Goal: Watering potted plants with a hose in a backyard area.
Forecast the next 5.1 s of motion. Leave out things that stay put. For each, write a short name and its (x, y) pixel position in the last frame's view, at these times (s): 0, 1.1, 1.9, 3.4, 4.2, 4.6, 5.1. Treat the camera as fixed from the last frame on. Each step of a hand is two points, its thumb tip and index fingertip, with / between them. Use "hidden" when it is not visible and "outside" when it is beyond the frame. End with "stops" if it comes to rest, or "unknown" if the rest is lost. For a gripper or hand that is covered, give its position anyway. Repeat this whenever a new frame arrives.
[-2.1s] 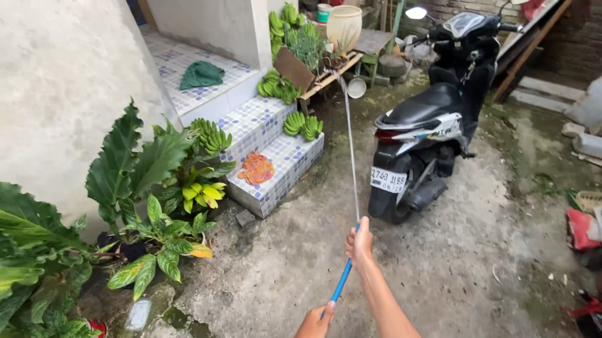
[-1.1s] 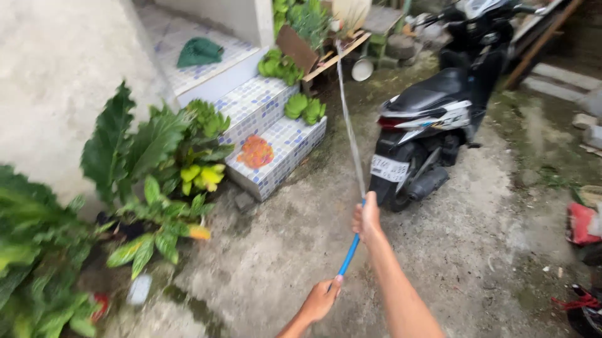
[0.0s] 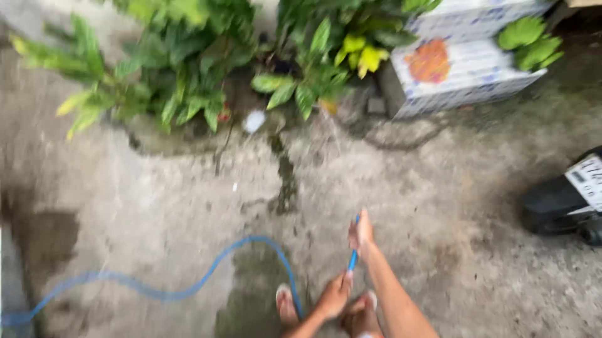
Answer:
blue garden hose: (353, 260) (293, 211) (292, 194) (203, 139) (198, 131) (206, 138) (217, 137)
left hand: (349, 271)/(350, 281) (286, 220)/(286, 232) (288, 202)/(293, 214) (197, 142)/(203, 154) (192, 134)/(198, 146) (199, 140)/(205, 153) (207, 142)/(211, 153)
right hand: (364, 205)/(358, 225) (314, 163)/(306, 180) (297, 145)/(293, 164) (203, 103)/(203, 116) (198, 97)/(199, 111) (209, 104)/(207, 119) (233, 102)/(226, 116)

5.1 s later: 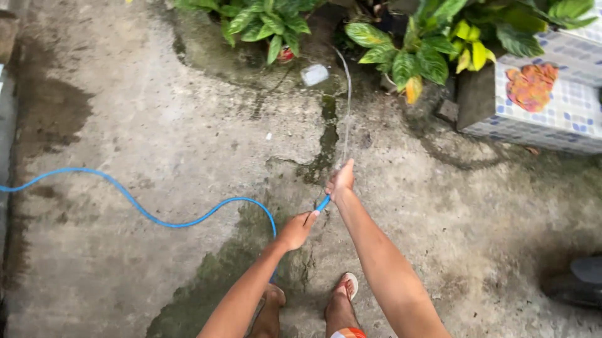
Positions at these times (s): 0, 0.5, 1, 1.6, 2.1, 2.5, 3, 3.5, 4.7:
blue garden hose: (324, 203) (355, 209) (384, 208) (381, 194) (253, 184) (149, 144) (87, 105) (66, 80) (7, 48)
left hand: (316, 214)/(311, 223) (348, 219)/(339, 228) (377, 218)/(368, 226) (373, 206)/(370, 210) (256, 200)/(264, 213) (156, 160)/(172, 174) (93, 120)/(109, 139) (73, 96)/(90, 114) (19, 66)/(46, 91)
right hand: (353, 159)/(340, 176) (390, 166)/(375, 183) (423, 169)/(405, 183) (412, 147)/(397, 165) (242, 119)/(245, 147) (119, 73)/(130, 103) (56, 32)/(67, 58) (32, 2)/(45, 31) outside

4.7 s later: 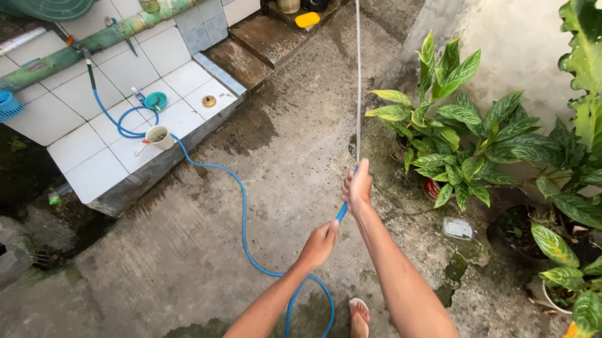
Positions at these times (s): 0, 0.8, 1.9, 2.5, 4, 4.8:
blue garden hose: (342, 212) (410, 127) (341, 58) (346, 45) (341, 31) (344, 14)
left hand: (337, 221)/(335, 237) (406, 140)/(403, 155) (339, 59)/(337, 71) (345, 47)/(345, 58) (337, 33)/(335, 42) (342, 16)/(339, 25)
right hand: (365, 156)/(356, 176) (429, 76)/(418, 96) (352, 31)/(345, 42) (349, 25)/(346, 32) (352, 17)/(346, 22) outside/(347, 5)

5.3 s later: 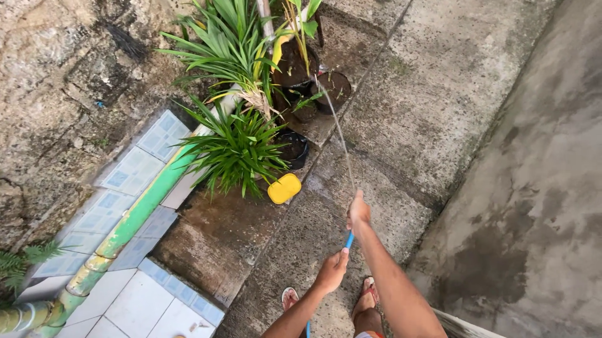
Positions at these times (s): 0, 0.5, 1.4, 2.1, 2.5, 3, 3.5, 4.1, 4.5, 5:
blue garden hose: (350, 240) (347, 246) (337, 240) (344, 244) (344, 245) (344, 251) (344, 260) (330, 258) (340, 263) (343, 287)
left hand: (345, 250)/(345, 266) (345, 255)/(344, 271) (334, 250)/(336, 267) (341, 254)/(340, 270) (340, 256)/(341, 272) (340, 261)/(342, 277) (344, 271)/(347, 287) (331, 268)/(338, 282) (337, 271)/(341, 289) (340, 301)/(339, 309)
right hand: (360, 189)/(353, 209) (352, 193)/(346, 214) (343, 189)/(336, 208) (358, 193)/(349, 213) (356, 195)/(347, 214) (346, 198)/(340, 219) (336, 209)/(335, 230) (311, 209)/(316, 230) (334, 208)/(332, 230) (362, 241)/(352, 259)

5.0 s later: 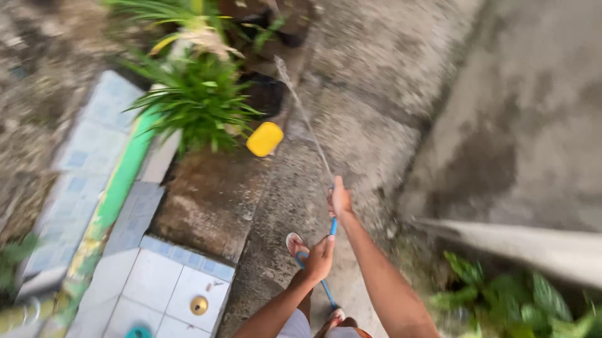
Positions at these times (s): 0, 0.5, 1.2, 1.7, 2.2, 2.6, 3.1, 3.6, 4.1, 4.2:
blue garden hose: (333, 226) outside outside outside outside outside outside outside outside outside
left hand: (332, 239)/(334, 247) outside outside outside outside outside outside outside outside outside
right hand: (340, 178)/(335, 198) (445, 322)/outside outside outside outside outside outside outside outside outside

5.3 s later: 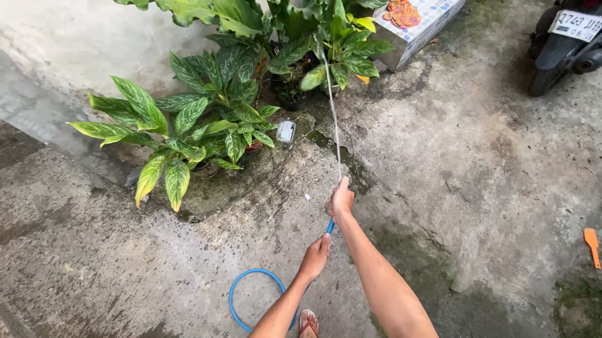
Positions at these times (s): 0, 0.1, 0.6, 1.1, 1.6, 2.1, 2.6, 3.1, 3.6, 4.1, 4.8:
blue garden hose: (330, 226) (330, 226) (326, 226) (324, 225) (322, 232) (317, 241) (305, 254) (228, 334) outside outside outside
left hand: (327, 236)/(329, 251) (326, 236)/(328, 251) (323, 236)/(324, 251) (321, 235)/(323, 251) (319, 243)/(322, 258) (314, 253)/(318, 268) (305, 267)/(312, 282) outside outside outside outside
right hand: (347, 176)/(338, 195) (347, 176)/(337, 195) (345, 177)/(336, 196) (343, 175)/(334, 195) (337, 181)/(329, 201) (322, 191)/(318, 210) (303, 205)/(302, 225) (198, 290)/(195, 313) outside outside outside

